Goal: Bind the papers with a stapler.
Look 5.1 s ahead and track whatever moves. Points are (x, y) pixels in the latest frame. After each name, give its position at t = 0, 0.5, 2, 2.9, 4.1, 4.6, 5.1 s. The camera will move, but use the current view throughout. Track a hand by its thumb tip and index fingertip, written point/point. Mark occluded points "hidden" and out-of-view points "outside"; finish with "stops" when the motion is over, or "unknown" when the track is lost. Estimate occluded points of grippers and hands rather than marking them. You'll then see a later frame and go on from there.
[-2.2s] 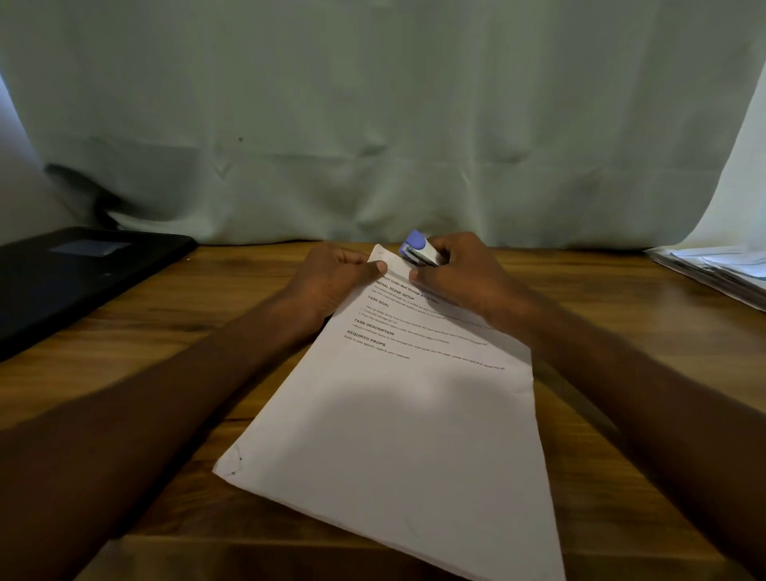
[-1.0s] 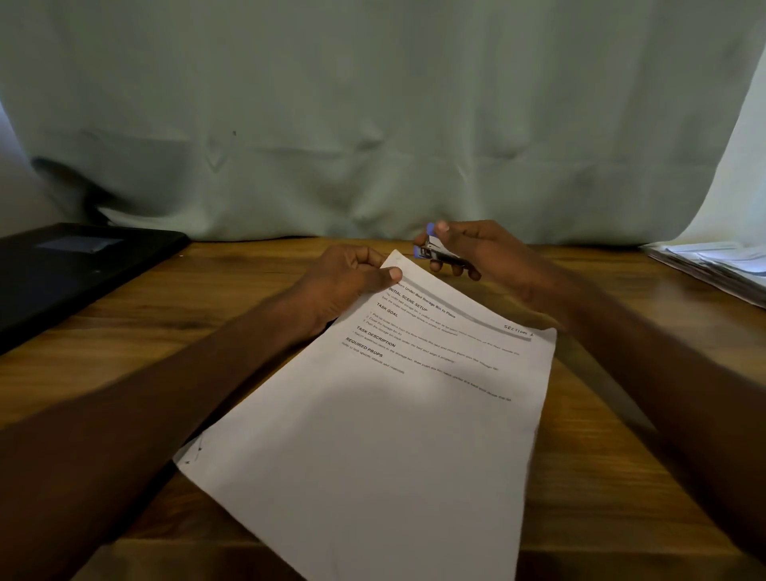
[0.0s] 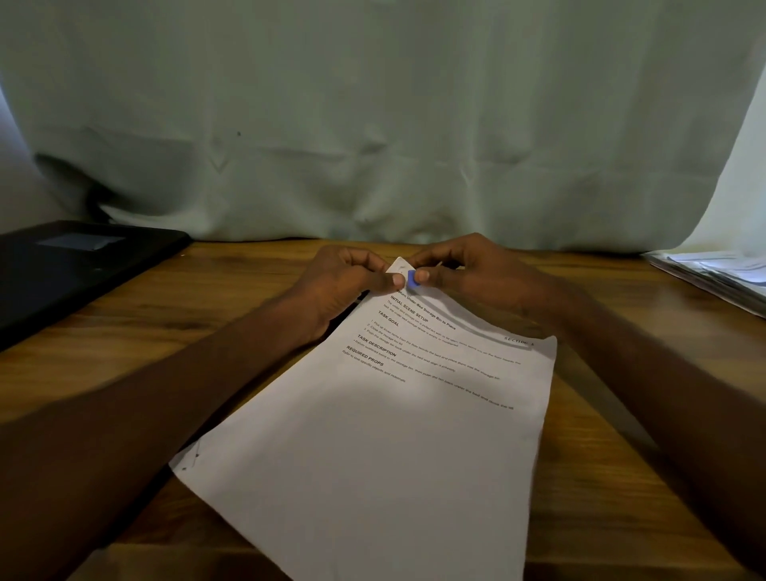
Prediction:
white paper stack with thin gray header: (388, 419) (386, 422) (394, 409) (400, 401) (383, 318) (368, 312) (375, 301)
small blue and silver stapler: (415, 279) (411, 280) (425, 272) (419, 266) (475, 241) (458, 249) (463, 241)
left hand: (403, 283)/(393, 281) (403, 284)/(392, 282) (401, 283)/(389, 286) (397, 272)/(386, 277) (333, 225)/(341, 231) (301, 213)/(302, 215) (298, 218)/(297, 219)
right hand: (416, 273)/(403, 268) (409, 273)/(402, 274) (420, 264)/(411, 268) (417, 256)/(409, 263) (437, 259)/(438, 250) (421, 269)/(427, 266) (423, 261)/(433, 254)

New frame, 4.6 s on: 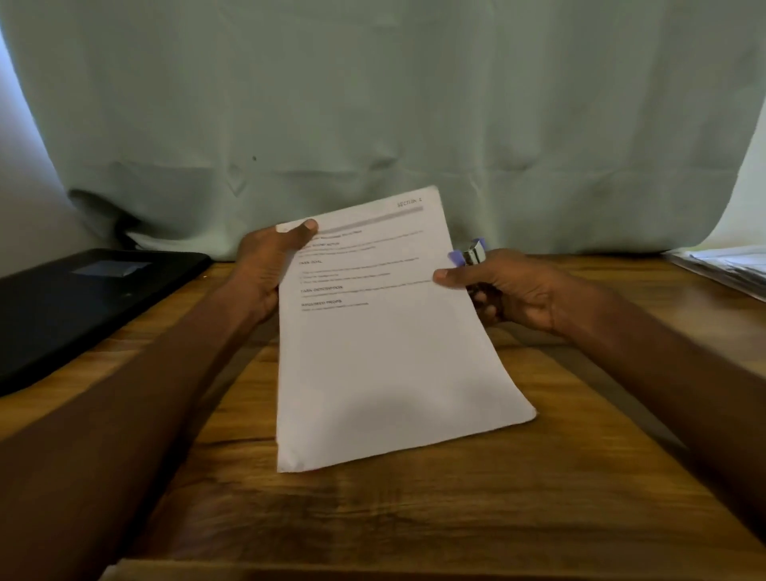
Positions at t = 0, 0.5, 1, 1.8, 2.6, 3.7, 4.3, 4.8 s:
white paper stack with thin gray header: (385, 326) (392, 315) (393, 302) (393, 275) (213, 321) (205, 326) stops
small blue and silver stapler: (472, 259) (477, 251) (483, 249) (495, 255) (308, 276) (501, 296) hidden hidden
left hand: (317, 232)/(318, 233) (314, 236)/(312, 237) (313, 226)/(322, 232) (343, 276)/(344, 264) (177, 304)/(170, 275) (418, 306)/(405, 286) (486, 317)/(460, 332) (757, 266)/(746, 277)
right hand: (435, 281)/(441, 277) (438, 273)/(447, 265) (439, 266)/(445, 262) (456, 275)/(465, 273) (285, 299)/(299, 278) (480, 296)/(520, 316) (604, 301)/(637, 304) outside

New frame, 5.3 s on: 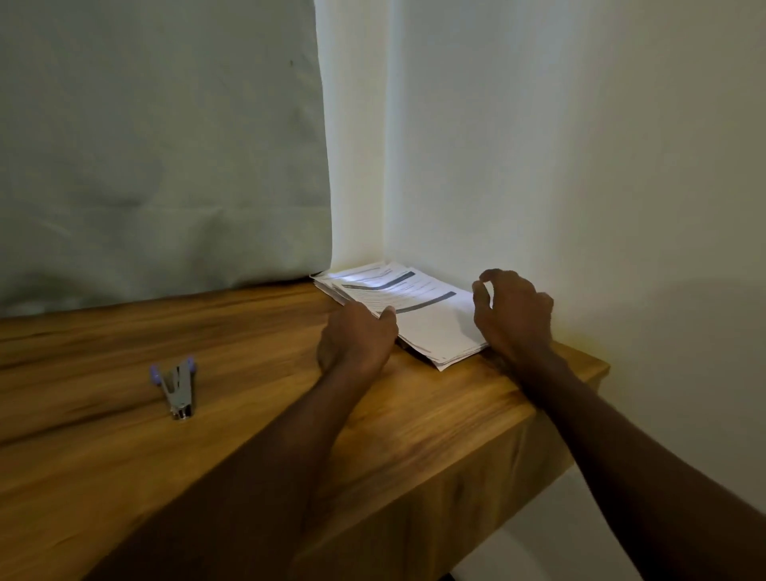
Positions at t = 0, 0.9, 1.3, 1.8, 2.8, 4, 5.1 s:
white paper stack with black bands: (421, 309) (437, 303) (437, 303) (442, 287) outside outside outside
left hand: (390, 304)/(369, 324) (435, 295)/(430, 315) (430, 279)/(436, 306) (429, 305)/(423, 277) outside outside outside
right hand: (479, 286)/(484, 282) (488, 318)/(496, 319) (494, 326)/(499, 318) (501, 301)/(512, 290) outside outside outside

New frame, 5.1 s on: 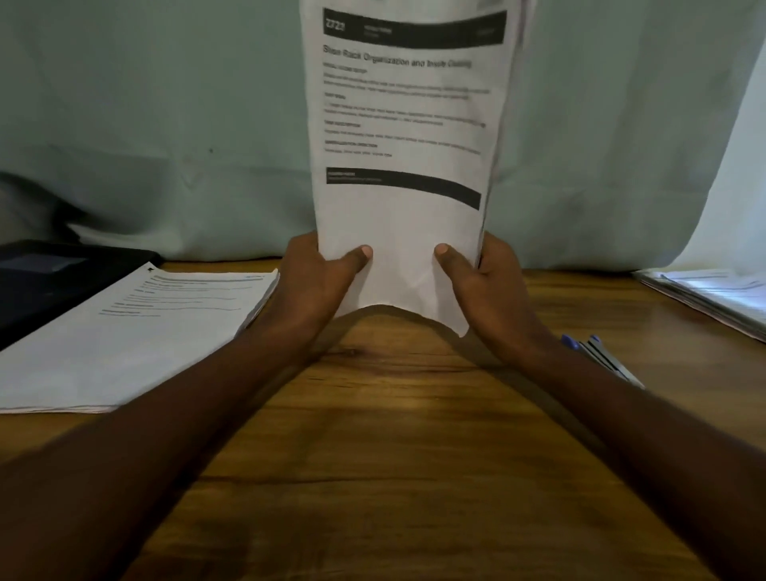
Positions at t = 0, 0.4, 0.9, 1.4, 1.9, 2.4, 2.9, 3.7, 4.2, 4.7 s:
white paper stack with black bands: (405, 168) (403, 171) (395, 192) (400, 197) (412, 199) (402, 199) (397, 185) (396, 184) (402, 181) (418, 204)
left hand: (367, 241)/(348, 231) (378, 249)/(343, 239) (375, 256)/(343, 248) (370, 260)/(340, 252) (379, 261)/(354, 253) (371, 252)/(352, 244) (361, 249)/(352, 242) (353, 250)/(339, 251) (355, 244)/(339, 242) (375, 250)/(372, 238)
right hand: (445, 243)/(441, 227) (443, 255)/(441, 246) (433, 262)/(433, 253) (436, 253)/(433, 256) (452, 252)/(450, 262) (444, 250)/(445, 251) (441, 235)/(436, 222) (425, 253)/(424, 242) (420, 284)/(427, 267) (398, 285)/(397, 263)

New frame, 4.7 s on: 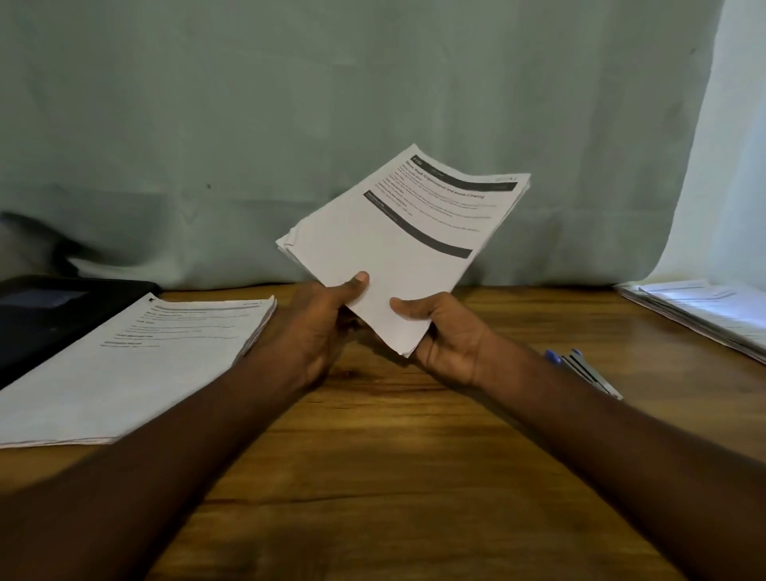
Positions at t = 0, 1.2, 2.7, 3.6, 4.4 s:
white paper stack with black bands: (405, 234) (380, 244) (378, 251) (376, 257) (373, 218)
left hand: (366, 277)/(363, 266) (311, 239)/(302, 230) (328, 268)/(300, 259) (326, 273)/(299, 263) (339, 278)/(326, 265)
right hand: (389, 309)/(388, 288) (442, 261)/(441, 241) (435, 290)/(443, 266) (438, 301)/(446, 277) (453, 255)/(441, 259)

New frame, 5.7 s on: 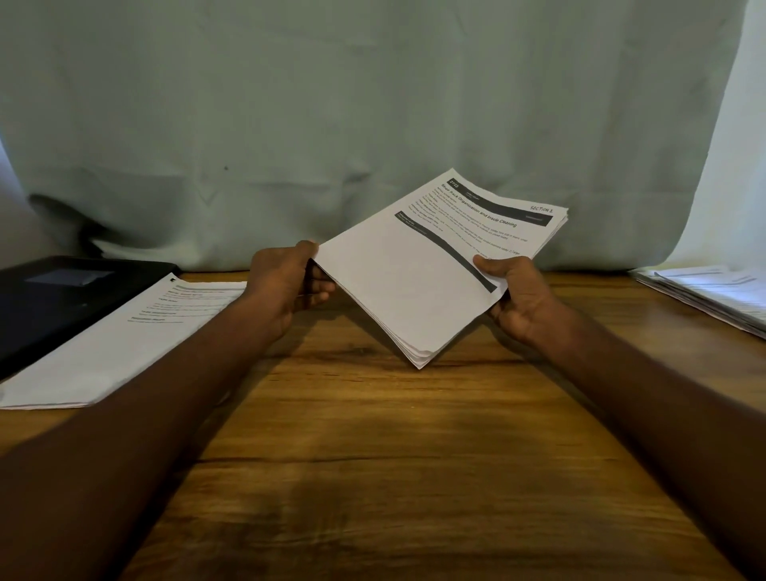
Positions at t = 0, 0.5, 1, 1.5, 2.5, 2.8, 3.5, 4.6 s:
white paper stack with black bands: (437, 254) (418, 292) (413, 247) (396, 211) (396, 329) (400, 359) (401, 371) (402, 361)
left hand: (315, 247)/(324, 261) (315, 225)/(329, 253) (367, 253)/(364, 243) (363, 242)/(348, 230) (341, 272)/(347, 270) (362, 283)/(367, 280) (364, 278)/(361, 285) (386, 298)/(384, 288)
right hand: (472, 264)/(474, 248) (456, 279)/(446, 255) (448, 233)/(449, 217) (427, 245)/(436, 230) (427, 296)/(415, 283) (443, 297)/(435, 287) (440, 305)/(431, 296) (550, 354)/(569, 340)

